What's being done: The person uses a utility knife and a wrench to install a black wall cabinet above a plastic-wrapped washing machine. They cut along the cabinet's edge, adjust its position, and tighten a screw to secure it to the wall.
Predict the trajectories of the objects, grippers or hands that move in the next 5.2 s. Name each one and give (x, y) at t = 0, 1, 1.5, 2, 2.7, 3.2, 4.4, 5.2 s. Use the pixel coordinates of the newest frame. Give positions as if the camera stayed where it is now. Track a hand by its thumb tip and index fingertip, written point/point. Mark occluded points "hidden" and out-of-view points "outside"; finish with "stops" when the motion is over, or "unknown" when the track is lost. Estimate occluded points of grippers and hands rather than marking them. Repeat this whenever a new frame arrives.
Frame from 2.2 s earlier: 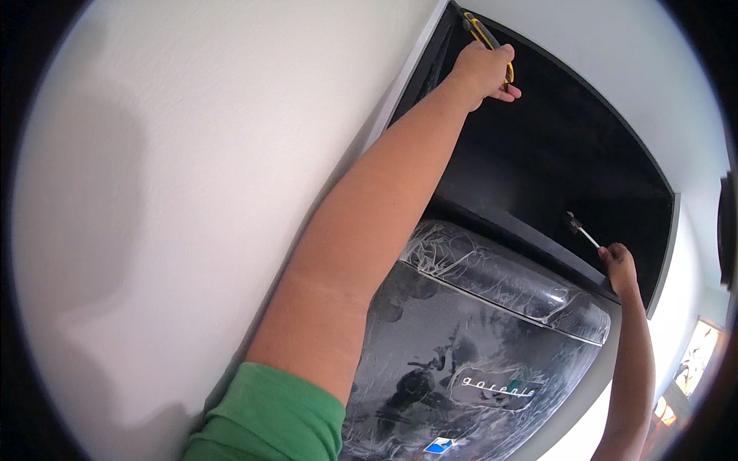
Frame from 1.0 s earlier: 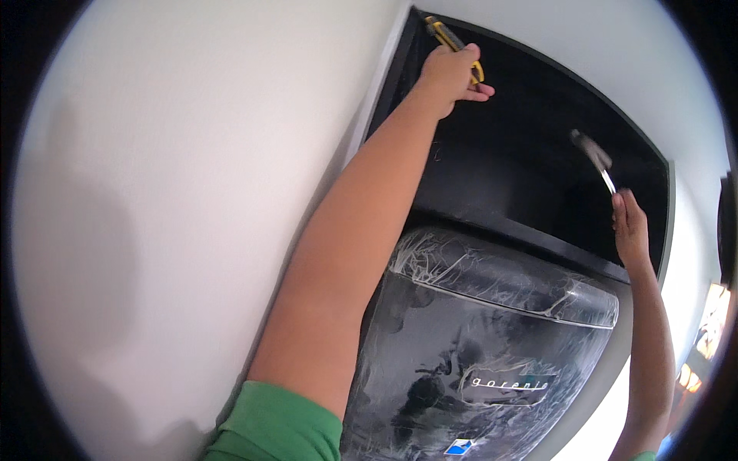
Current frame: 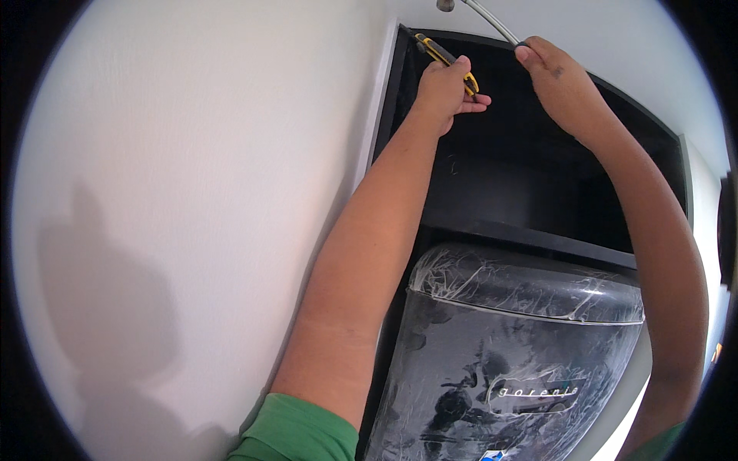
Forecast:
claw hammer with blue grip: (513, 40) (463, 22) (473, 27) (467, 26) (459, 26) (454, 26) (456, 36) (449, 16)
left hand: (466, 56)/(463, 70) (468, 56)/(462, 66) (466, 56)/(463, 66) (466, 57)/(465, 66) (466, 57)/(464, 64) (468, 56)/(469, 63) (470, 57)/(479, 63) (466, 56)/(472, 66)
right hand: (521, 45)/(528, 62) (476, 28)/(468, 21) (487, 34)/(481, 23) (479, 29)/(472, 18) (472, 30)/(466, 20) (466, 32)/(459, 22) (465, 34)/(458, 23) (460, 24)/(450, 8)

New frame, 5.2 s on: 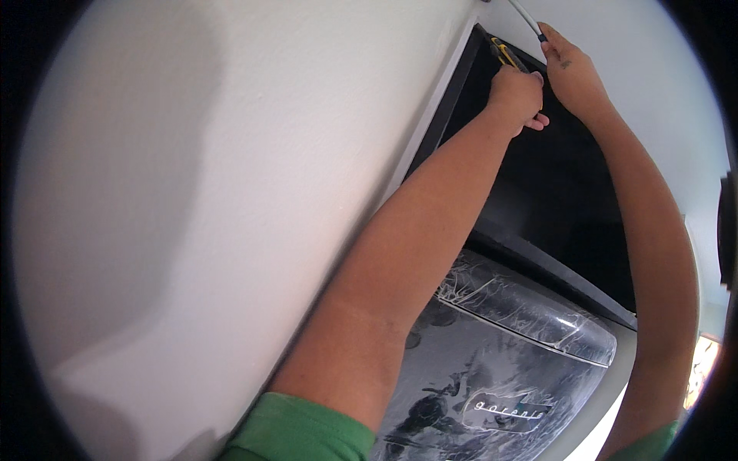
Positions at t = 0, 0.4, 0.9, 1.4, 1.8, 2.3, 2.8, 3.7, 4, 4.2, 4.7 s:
claw hammer with blue grip: (537, 32) (534, 37) (546, 32) (544, 34) (540, 32) (541, 38) (536, 30) (541, 29) (550, 16) (542, 44) (543, 37)
right hand: (546, 44)/(540, 26) (542, 45)/(536, 28) (553, 42)/(548, 25) (552, 45)/(545, 26) (548, 43)/(542, 25) (549, 48)/(544, 30) (543, 43)/(540, 25) (549, 39)/(542, 22) (557, 28)/(552, 11) (548, 53)/(543, 37) (551, 46)/(544, 30)

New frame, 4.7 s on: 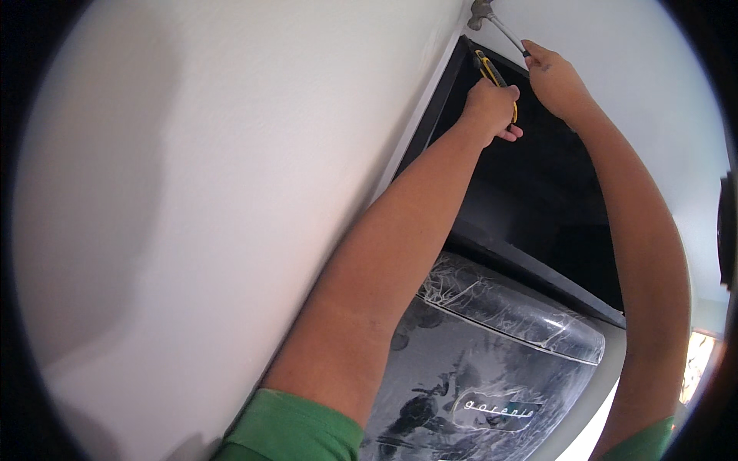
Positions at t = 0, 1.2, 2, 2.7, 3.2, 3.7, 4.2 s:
yellow and black utility knife: (496, 78) (498, 77) (514, 72) (557, 150) (555, 151) (525, 101) (497, 78)
claw hammer with blue grip: (521, 50) (566, 239) (557, 258) (557, 273) (546, 273) stops
left hand: (516, 88)/(506, 95) (516, 79)/(507, 90) (540, 86)/(528, 93) (558, 193)/(537, 178) (553, 189)/(535, 173) (536, 190)/(515, 171) (545, 202)/(526, 200)
right hand: (530, 58)/(523, 43) (579, 249)/(572, 235) (567, 262)/(564, 259) (563, 273)/(561, 276) (563, 195)/(549, 204) (529, 95)/(523, 106) (490, 78)/(488, 96)

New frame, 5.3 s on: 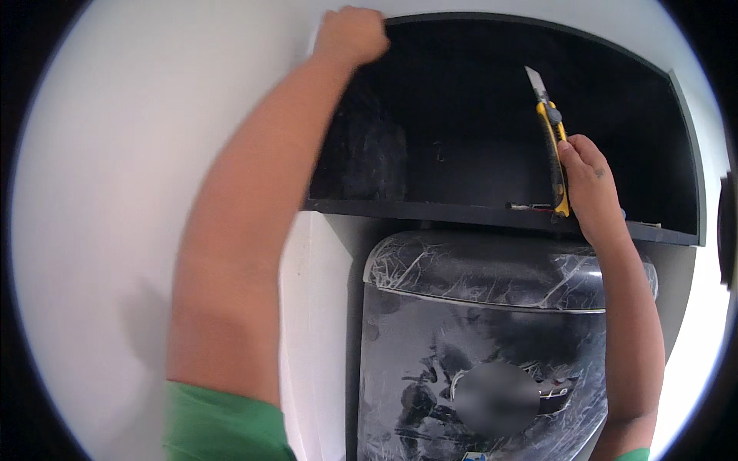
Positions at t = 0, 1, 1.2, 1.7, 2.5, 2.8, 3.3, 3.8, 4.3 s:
yellow and black utility knife: (555, 144) (551, 158) (550, 159) (556, 160) (387, 65) (370, 64) (375, 66) (378, 64) (365, 69)
left hand: (378, 38)/(374, 29) (330, 35)/(324, 28) (330, 35)/(323, 30) (372, 52)/(362, 46) (427, 166)/(408, 167) (424, 166)/(408, 166) (426, 163)/(415, 166) (423, 157)/(416, 157) (317, 32)/(321, 26)
right hand: (563, 141)/(559, 157) (559, 154)/(555, 166) (558, 154)/(553, 165) (560, 151)/(555, 165) (375, 60)/(380, 64) (363, 61)/(369, 65) (363, 65)/(369, 65) (361, 69)/(369, 50) (356, 72)/(359, 61)

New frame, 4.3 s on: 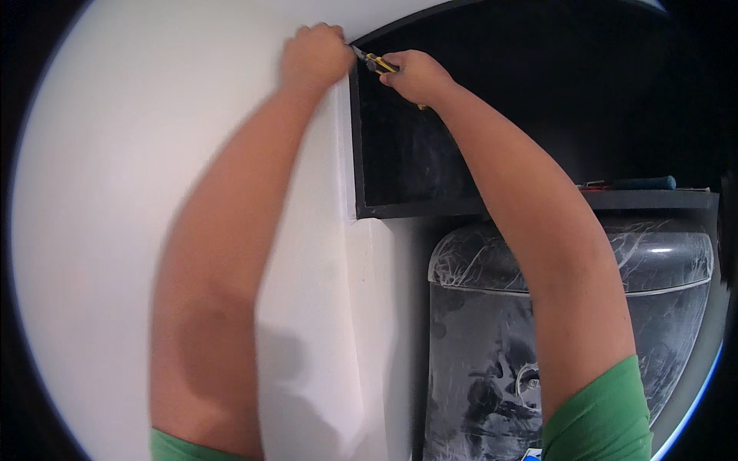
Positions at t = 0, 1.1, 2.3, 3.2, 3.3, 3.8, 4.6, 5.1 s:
yellow and black utility knife: (391, 71) (403, 54) (401, 48) (402, 43) (396, 42) (400, 42) (395, 44) (406, 52)
right hand: (383, 76)/(383, 65) (404, 56)/(400, 47) (407, 55)/(408, 49) (402, 52)/(408, 44) (398, 49)/(402, 42) (400, 50)/(404, 43) (395, 53)/(394, 43) (403, 58)/(404, 48)

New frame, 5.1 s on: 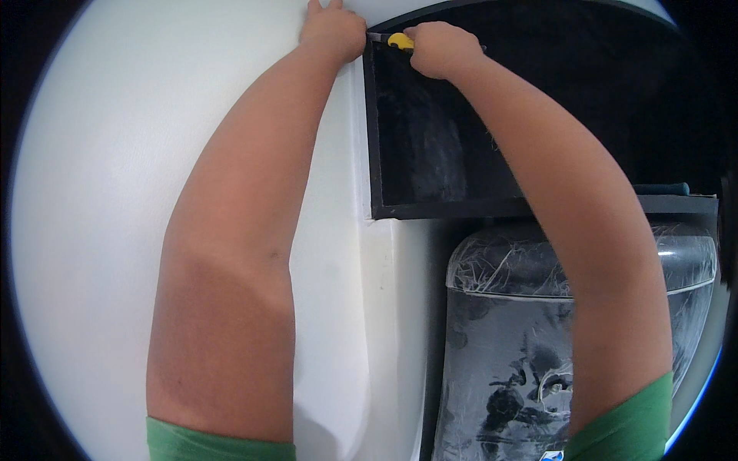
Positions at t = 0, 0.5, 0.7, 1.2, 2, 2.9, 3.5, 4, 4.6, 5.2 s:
yellow and black utility knife: (420, 44) (558, 108) (547, 100) (546, 109) (547, 114) (549, 124) (543, 128) (546, 128) (543, 126) (568, 158)
left hand: (343, 34)/(355, 31) (341, 32)/(350, 31) (351, 35)/(354, 31) (358, 35)/(347, 27) (366, 27)/(368, 30) (423, 54)/(406, 60) (346, 44)/(354, 37) (368, 48)/(353, 32) (377, 44)/(351, 25) (492, 143)/(465, 132)
right hand: (417, 49)/(417, 40) (571, 124)/(563, 95) (564, 119)/(555, 89) (562, 125)/(555, 94) (565, 135)/(557, 101) (562, 144)/(553, 114) (562, 145)/(552, 115) (562, 142)/(554, 112) (561, 142)/(554, 113) (574, 172)/(577, 158)

